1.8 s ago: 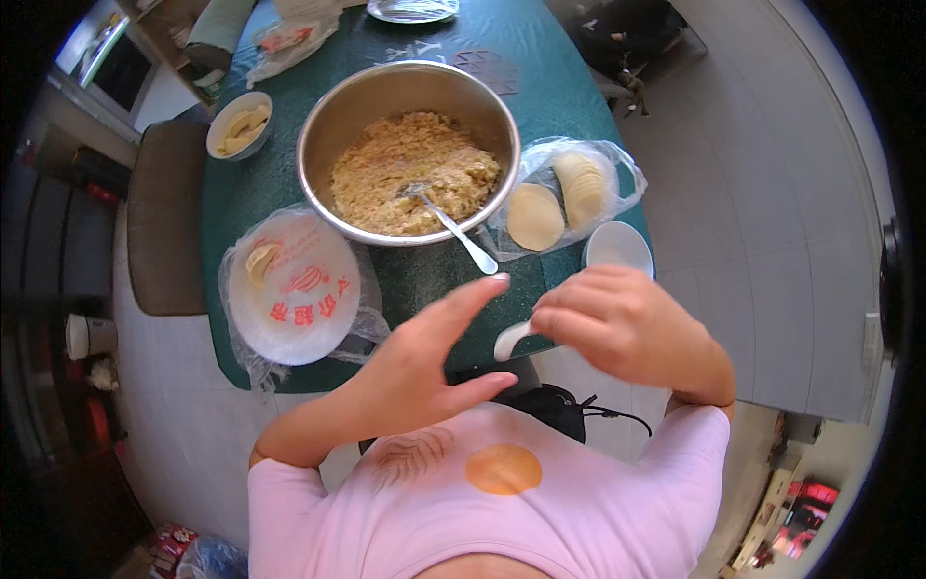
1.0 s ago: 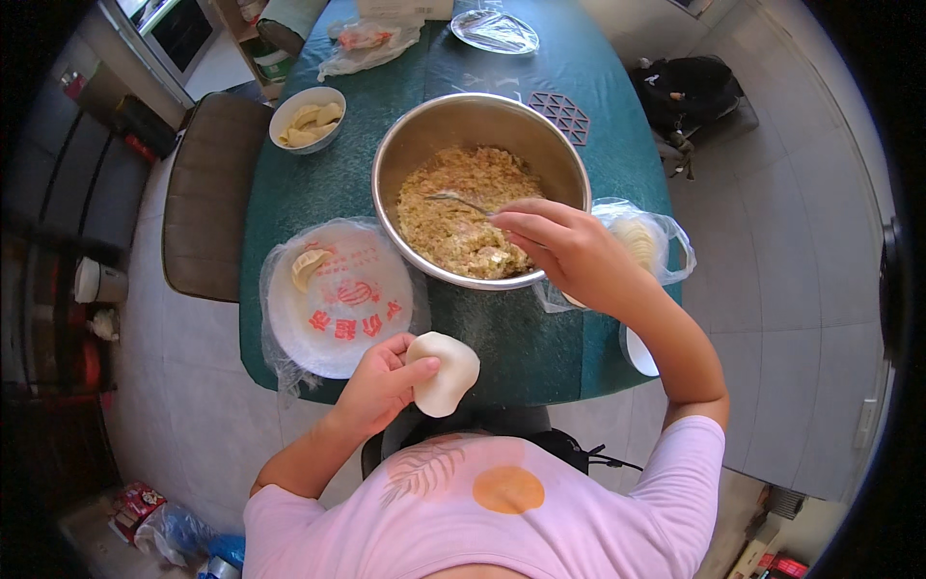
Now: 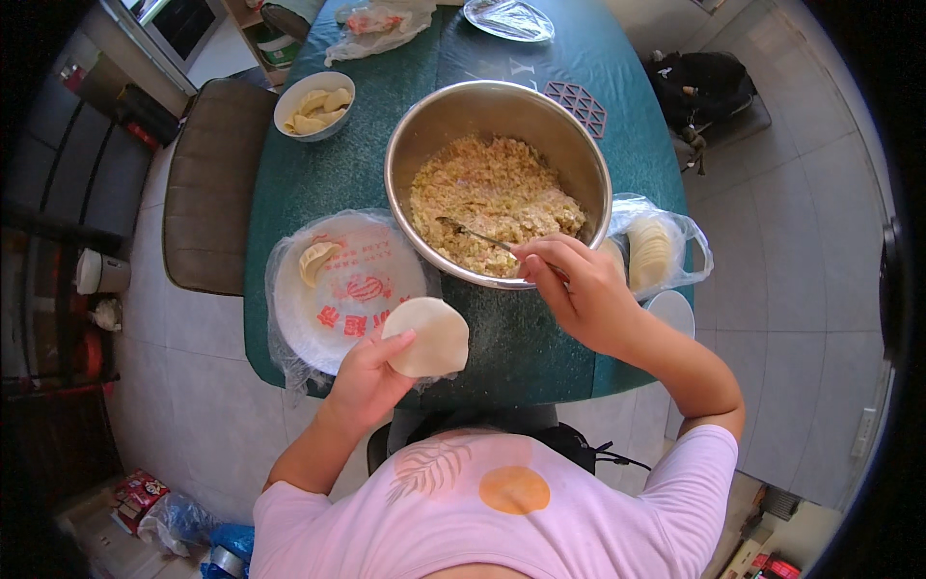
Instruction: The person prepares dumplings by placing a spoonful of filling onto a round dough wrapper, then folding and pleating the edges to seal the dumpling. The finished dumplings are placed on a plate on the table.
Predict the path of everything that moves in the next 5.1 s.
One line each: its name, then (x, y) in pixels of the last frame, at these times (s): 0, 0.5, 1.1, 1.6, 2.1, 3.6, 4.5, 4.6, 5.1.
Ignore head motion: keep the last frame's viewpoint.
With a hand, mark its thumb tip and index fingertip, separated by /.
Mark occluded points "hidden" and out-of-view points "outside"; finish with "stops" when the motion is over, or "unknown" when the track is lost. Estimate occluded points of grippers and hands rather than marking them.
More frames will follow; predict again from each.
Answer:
metal spoon: (485, 237) (505, 221) (573, 221) (512, 294) (537, 294) (600, 263) (533, 175) (540, 174) (582, 223)
round dough wrapper / dumpling: (427, 337) (427, 311) (458, 251) (463, 261) (460, 265) (473, 287) (500, 344) (488, 339) (478, 308)
left hand: (408, 329)/(426, 303) (398, 300)/(418, 275) (410, 220)/(454, 202) (412, 233)/(453, 217) (411, 238)/(456, 218) (432, 268)/(469, 245) (474, 368)/(504, 308) (462, 367)/(491, 305) (448, 343)/(480, 271)
right hand: (533, 265)/(522, 252) (552, 197)/(533, 206) (680, 205)/(644, 205) (576, 379)/(567, 355) (602, 382)/(601, 352) (697, 305)/(672, 290) (580, 143)/(567, 154) (580, 141)/(568, 152) (697, 235)/(667, 224)

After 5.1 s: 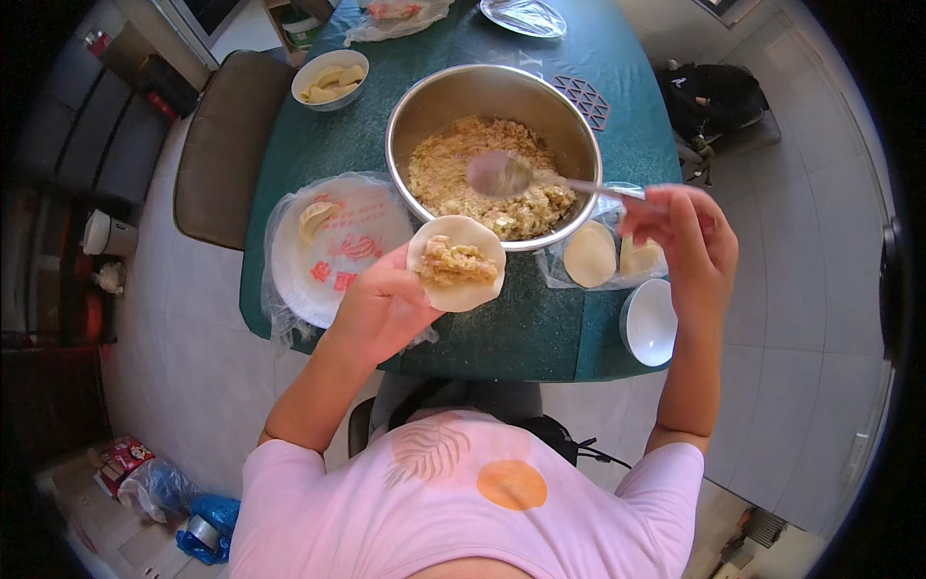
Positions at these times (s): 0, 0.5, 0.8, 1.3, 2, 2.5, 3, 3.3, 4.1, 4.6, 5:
metal spoon: (557, 181) (560, 260) (567, 272) (503, 216) (509, 245) stops
round dough wrapper / dumpling: (457, 263) (455, 259) (452, 254) (428, 254) (543, 358) (614, 373) (604, 341) (610, 348) (627, 390) (614, 356) (610, 352)
left hand: (424, 291)/(463, 231) (419, 294)/(460, 226) (413, 286)/(453, 220) (392, 283)/(422, 224) (505, 392)/(552, 330) (584, 402)/(630, 351) (574, 377)/(613, 315) (579, 380)/(617, 321) (601, 407)/(639, 363) (584, 384)/(622, 328) (579, 377)/(619, 327)
right hand: (675, 202)/(645, 191) (658, 309)/(630, 293) (675, 343)/(647, 319) (534, 260)/(523, 241) (651, 328)/(636, 316) (654, 359)/(634, 349) (669, 353)/(654, 334) (651, 328)/(636, 309) (664, 361)/(642, 358) (676, 379)/(661, 369) (661, 383)/(662, 371)

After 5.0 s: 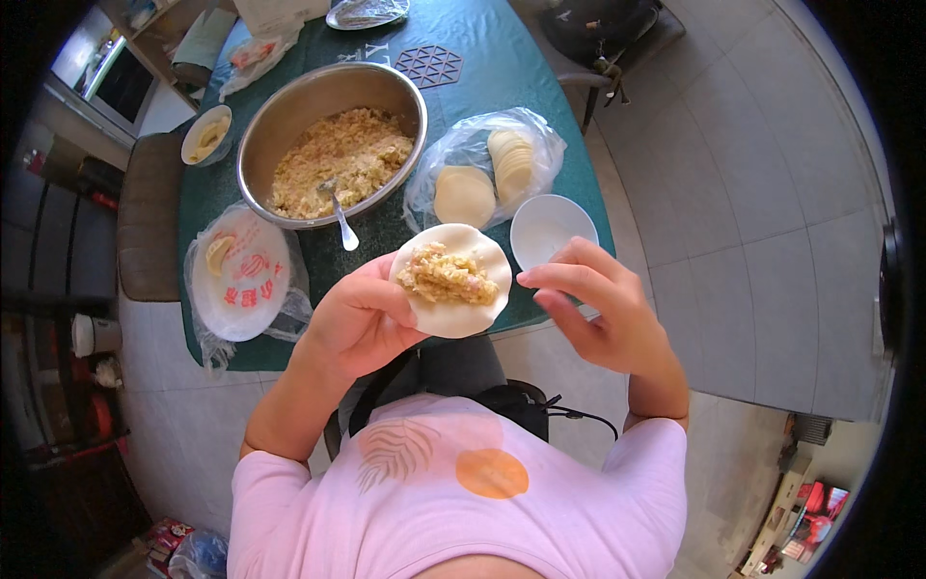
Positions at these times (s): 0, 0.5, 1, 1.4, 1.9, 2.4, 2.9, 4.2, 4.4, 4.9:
round dough wrapper / dumpling: (451, 279) (455, 309) (453, 314) (448, 323) (446, 321) (442, 319) (443, 323) stops
left hand: (410, 314)/(463, 251) (464, 320)/(464, 272) (470, 300)/(469, 284) (474, 312)/(476, 303) (466, 308)/(468, 299) (456, 310)/(458, 295) (461, 323)/(467, 314) (461, 328)/(464, 318) (459, 327)/(464, 315) (454, 328)/(459, 306)
right hand: (549, 300)/(523, 282) (508, 308)/(508, 295) (495, 303)/(500, 287) (489, 316)/(492, 300) (493, 318)/(493, 301) (487, 315)/(490, 298) (483, 321)/(484, 302) (484, 335)/(485, 315) (490, 326)/(488, 308) (482, 337)/(480, 315)

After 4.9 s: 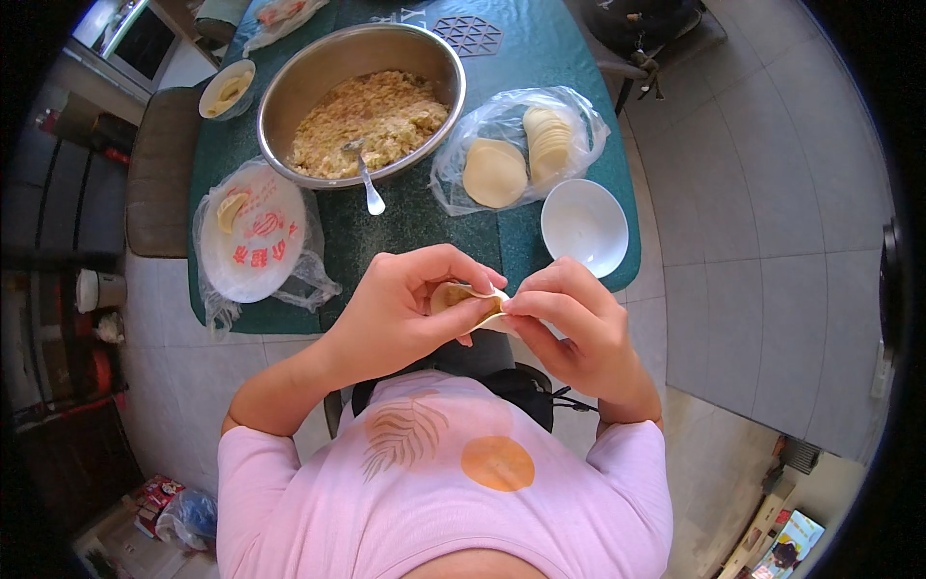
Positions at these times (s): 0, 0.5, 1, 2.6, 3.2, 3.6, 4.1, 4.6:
round dough wrapper / dumpling: (472, 307) (475, 305) (478, 307) (450, 297) (428, 298) (424, 299) (421, 306) (414, 301)
left hand: (483, 309)/(490, 287) (479, 304)/(484, 288) (478, 310)/(485, 290) (454, 311)/(444, 259) (433, 312)/(420, 263) (430, 314)/(412, 271) (424, 314)/(421, 275) (418, 312)/(400, 267)
right hand: (511, 322)/(514, 298) (504, 316)/(510, 289) (513, 312)/(504, 283) (473, 291)/(467, 260) (450, 287)/(439, 263) (445, 295)/(435, 265) (443, 295)/(425, 266) (433, 300)/(411, 268)

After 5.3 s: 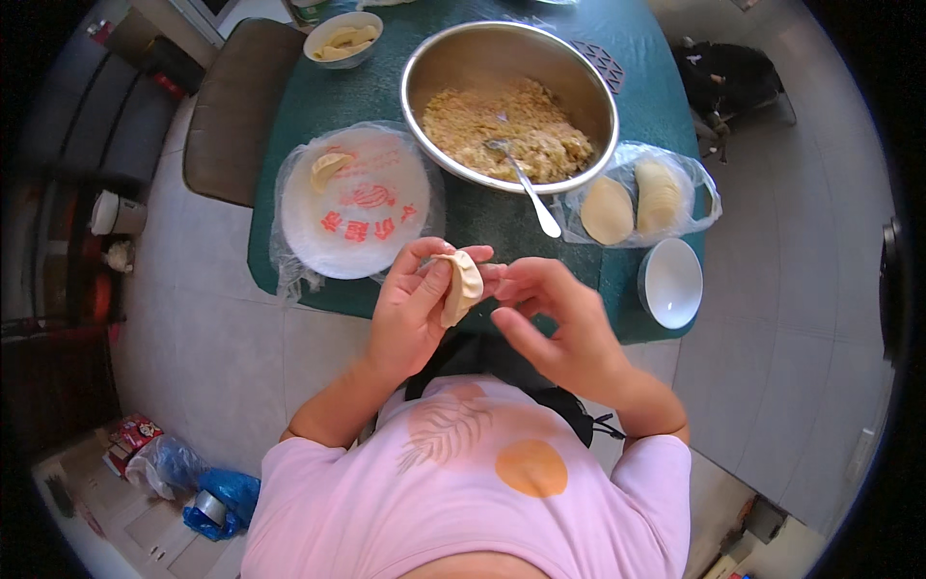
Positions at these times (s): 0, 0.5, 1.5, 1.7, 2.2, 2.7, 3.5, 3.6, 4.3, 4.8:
round dough wrapper / dumpling: (462, 287) (378, 269) (361, 152) (358, 152) (371, 153) stops
round dough wrapper: hidden hidden hidden hidden hidden (600, 220) (602, 232) (599, 234) (573, 259) (563, 276)
left hand: (439, 260)/(453, 245) (363, 267)/(355, 240) (334, 174)/(338, 165) (331, 181)/(331, 169) (357, 195)/(364, 182) (417, 257)/(428, 240) (589, 208)/(596, 219) (588, 209)/(597, 216) (566, 259)/(564, 256) (534, 261)/(535, 242)
right hand: (500, 317)/(505, 274) (375, 260)/(380, 248) (384, 150)/(383, 141) (383, 149)/(380, 137) (545, 297)/(541, 298) (612, 201)/(612, 192) (609, 222)/(612, 209) (610, 217)/(611, 202) (618, 189)/(617, 179) (576, 277)/(568, 268)

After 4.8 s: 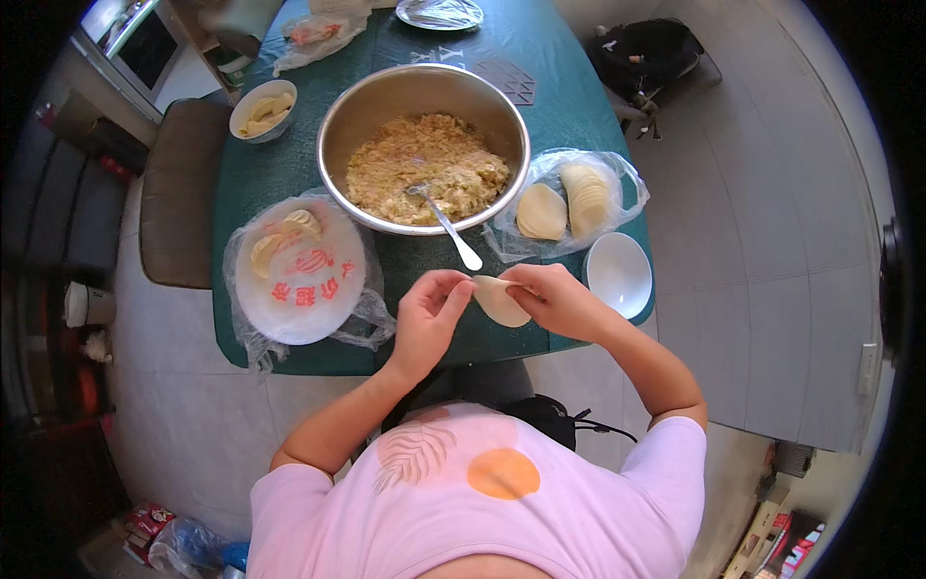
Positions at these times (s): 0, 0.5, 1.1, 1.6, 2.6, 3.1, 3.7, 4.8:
metal spoon: (446, 224) (464, 192) (471, 175) (411, 158) (378, 163) (395, 180) (403, 166) (465, 157)
round dough wrapper: (501, 300) (450, 342) (431, 339) (427, 329) (427, 318) (419, 319) (398, 298) (373, 264)
left hand: (469, 292)/(468, 274) (444, 336)/(452, 320) (414, 325)/(420, 321) (414, 322)/(434, 304) (414, 305)/(433, 297) (411, 306)/(422, 290) (386, 291)/(402, 277) (343, 247)/(368, 237)
right hand: (513, 297)/(504, 290) (484, 251)/(484, 219) (543, 188)/(538, 165) (438, 165)/(432, 156) (433, 193)/(402, 177) (445, 208)/(421, 193) (450, 188)/(435, 179) (524, 124)/(511, 134)

